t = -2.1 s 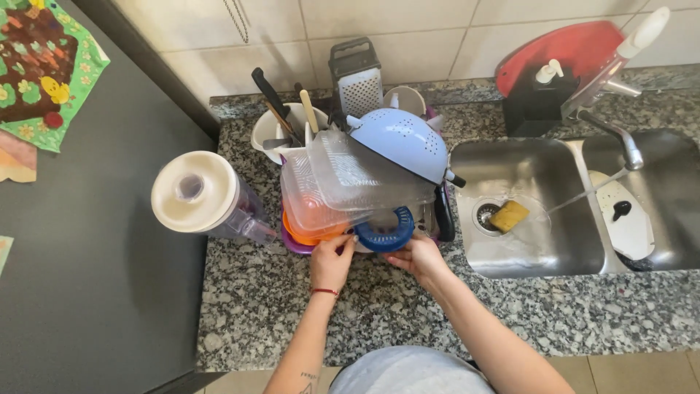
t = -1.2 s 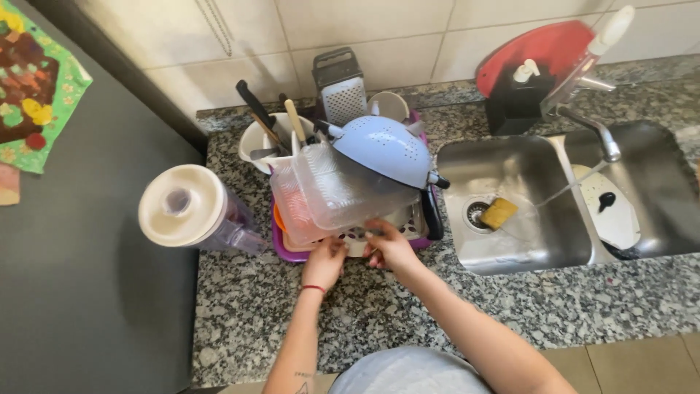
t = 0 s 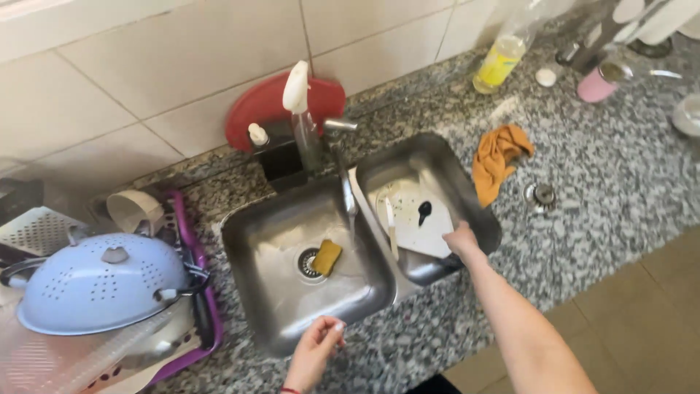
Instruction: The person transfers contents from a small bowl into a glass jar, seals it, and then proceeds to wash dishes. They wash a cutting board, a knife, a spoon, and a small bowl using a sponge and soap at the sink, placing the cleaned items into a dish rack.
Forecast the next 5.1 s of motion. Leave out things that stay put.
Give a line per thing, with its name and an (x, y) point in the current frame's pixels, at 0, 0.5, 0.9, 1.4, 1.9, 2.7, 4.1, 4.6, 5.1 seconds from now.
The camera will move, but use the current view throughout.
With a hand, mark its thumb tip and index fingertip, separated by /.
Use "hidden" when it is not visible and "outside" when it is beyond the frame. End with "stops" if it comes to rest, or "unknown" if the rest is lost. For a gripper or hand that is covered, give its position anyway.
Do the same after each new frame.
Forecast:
white cutting board: (422, 223) (444, 198) (426, 227) (296, 262) (263, 276) (295, 236) (344, 238) (300, 263) (347, 226)
yellow sponge: (326, 257) (326, 257) (326, 257) (323, 258) (319, 259) (301, 260) (355, 282) stops
chrome faucet spout: (345, 184) (345, 184) (345, 184) (347, 182) (329, 182) stops
left hand: (337, 326)/(341, 329) (350, 321)/(354, 321) (347, 282)/(351, 276) (249, 290)/(252, 281) (232, 299)/(222, 283) (276, 273)/(254, 248) (305, 276)/(299, 265) (258, 322)/(266, 308) (312, 281)/(296, 274)
right hand: (443, 233)/(461, 221) (471, 186)/(467, 182) (476, 204)/(470, 190) (366, 206)/(355, 197) (330, 264)/(315, 260) (295, 257)/(293, 247) (376, 216)/(376, 198) (331, 210)/(322, 223) (369, 187)/(365, 174)

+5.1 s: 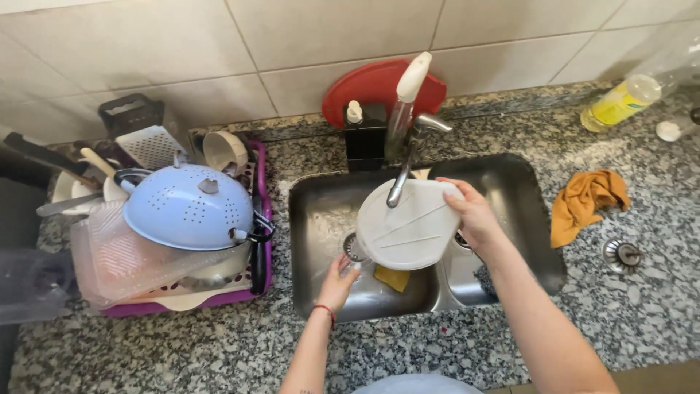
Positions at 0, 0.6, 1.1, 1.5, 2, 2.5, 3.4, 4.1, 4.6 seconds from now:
white cutting board: (407, 224) (362, 232) (369, 243) (357, 236) (367, 244) (376, 231) (357, 233) (189, 96) (173, 121)
left hand: (359, 266)/(343, 254) (336, 248)/(344, 248) (346, 259)/(356, 259) (336, 258)/(347, 256) (360, 263)/(365, 260) (391, 310)/(392, 287) (309, 231)/(305, 221) (152, 137)/(141, 136) (138, 146)/(130, 130)
right hand: (444, 193)/(442, 180) (376, 211)/(392, 189) (382, 197)/(405, 189) (374, 196)/(391, 186) (373, 207)/(379, 202) (399, 219)/(395, 212) (398, 246)/(387, 235) (220, 88)/(213, 79) (239, 155)/(229, 139)

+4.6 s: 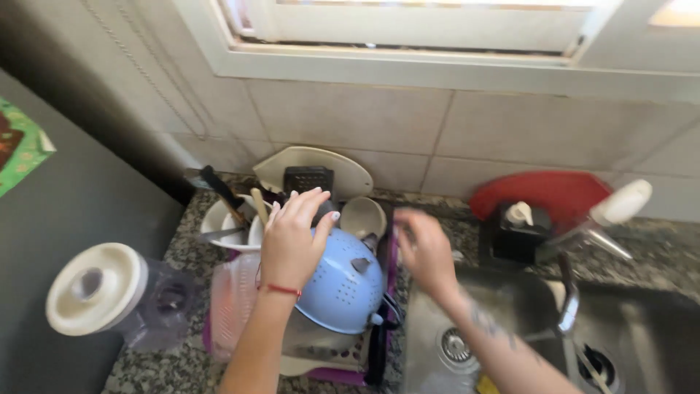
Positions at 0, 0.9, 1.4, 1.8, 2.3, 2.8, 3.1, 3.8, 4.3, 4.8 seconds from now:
yellow sponge: (487, 385) (486, 317) (599, 385) (575, 384) (537, 382) (484, 331) (524, 318) (516, 336) (502, 326) (502, 326)
table knife with cream handle: (638, 390) (638, 390) (593, 359) (593, 354) (561, 336) (519, 345) (500, 364) (546, 334) (533, 336) (531, 351)
left hand: (339, 212)/(331, 193) outside (551, 360)/(550, 352) (552, 367)/(554, 360) (549, 357)/(541, 365) (502, 365)/(502, 381) (473, 377)/(469, 382) (544, 331)/(547, 319) (529, 342)/(537, 333) (520, 355)/(527, 343)
right hand: (403, 231)/(399, 214) (515, 315)/(502, 310) (617, 388)/(622, 380) (599, 392)/outside (562, 384)/(557, 370) (515, 323)/(500, 344) (548, 319)/(541, 321) (529, 345)/(531, 332) (519, 306)/(512, 306) (538, 309)/(531, 341)

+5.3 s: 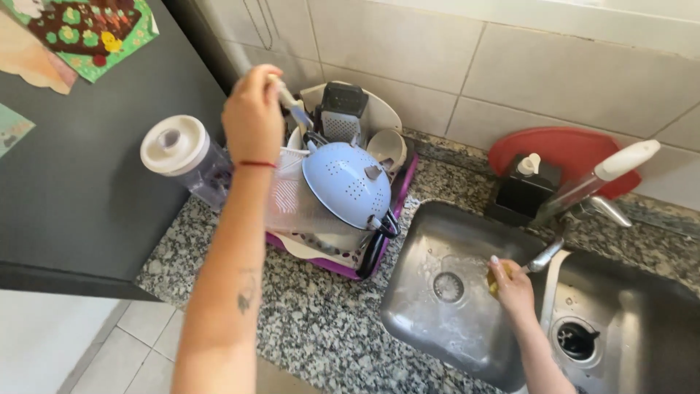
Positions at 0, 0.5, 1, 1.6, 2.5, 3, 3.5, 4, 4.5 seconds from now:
yellow sponge: (493, 281) (512, 279) hidden hidden (541, 310) (510, 271) (493, 255) (519, 266) (503, 277)
table knife with cream handle: (293, 106) hidden hidden hidden (314, 115) stops
small black spoon: (583, 339) (583, 339) (583, 339) (552, 321) (501, 290) (482, 288) (477, 275) (471, 269) (486, 274)
left hand: (274, 91)/(282, 80) (318, 107)/(313, 80) (527, 280)/(534, 279) (519, 294)/(518, 294) (507, 298)/(505, 296) (486, 296)/(488, 308) (485, 282)/(482, 290) (479, 277)/(482, 282) (489, 277)/(491, 289)
right hand: (494, 259)/(490, 268) (523, 266)/(516, 258) (559, 315)/(548, 318) (593, 345)/(584, 338) (528, 290)/(528, 281) (522, 264)/(509, 262) (494, 250)/(491, 272) (521, 257)/(513, 265) (521, 263)/(505, 263)

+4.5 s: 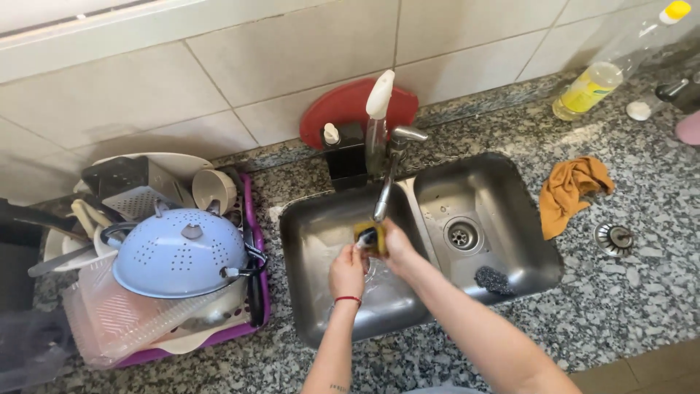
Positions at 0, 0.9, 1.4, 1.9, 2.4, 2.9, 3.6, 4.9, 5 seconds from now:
yellow sponge: (370, 238) (384, 228) (386, 228) (389, 228) (364, 221) (377, 228) (394, 236) hidden hidden
small black spoon: (366, 238) (353, 227) (364, 232) (380, 233) (378, 245) (380, 238) (382, 228) stops
left hand: (358, 247)/(367, 254) (355, 239)/(363, 260) (380, 259)/(376, 249) (378, 234)/(377, 232) (369, 240)/(369, 234) (369, 228)/(375, 222) (386, 232)/(379, 223) (386, 237)/(382, 229) (384, 237)/(379, 231)
right hand: (374, 218)/(366, 224) (386, 211)/(378, 214) (372, 216)/(371, 232) (402, 212)/(388, 225) (370, 211)/(364, 218) (382, 218)/(376, 227) (394, 219)/(390, 228) (390, 216)/(389, 229) (402, 212)/(401, 235)

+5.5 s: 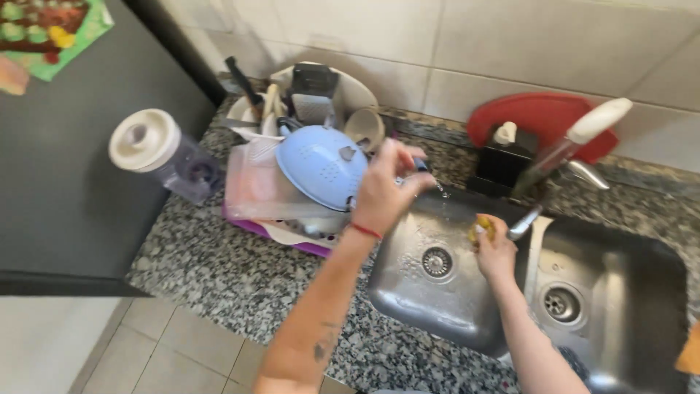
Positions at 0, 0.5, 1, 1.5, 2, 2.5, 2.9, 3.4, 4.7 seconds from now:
yellow sponge: (481, 229) (509, 256) (541, 286) (578, 321) (594, 333) (587, 337) (552, 314) (558, 305) (394, 279)
small black spoon: (420, 165) (247, 102) hidden hidden hidden hidden hidden hidden hidden
clear spray bottle with white nozzle: (565, 148) (565, 148) (565, 148) (565, 148) (565, 148) (565, 148) (565, 148) (565, 148) (587, 351)
left hand: (431, 176)/(413, 162) (257, 109)/(245, 98) (401, 186)/(405, 183) (511, 232)/(513, 252) (417, 307)/(428, 285) (432, 311)/(433, 301) (425, 303)/(426, 298) (444, 306)/(443, 303) (408, 277)/(404, 287)
right hand: (480, 228)/(484, 217) (496, 234)/(492, 263) (488, 253)/(488, 250) (575, 309)/(565, 312) (558, 350)/(551, 330) (561, 359)/(556, 348) (545, 331)/(555, 310) (547, 309)/(556, 306) (552, 326)/(571, 320)

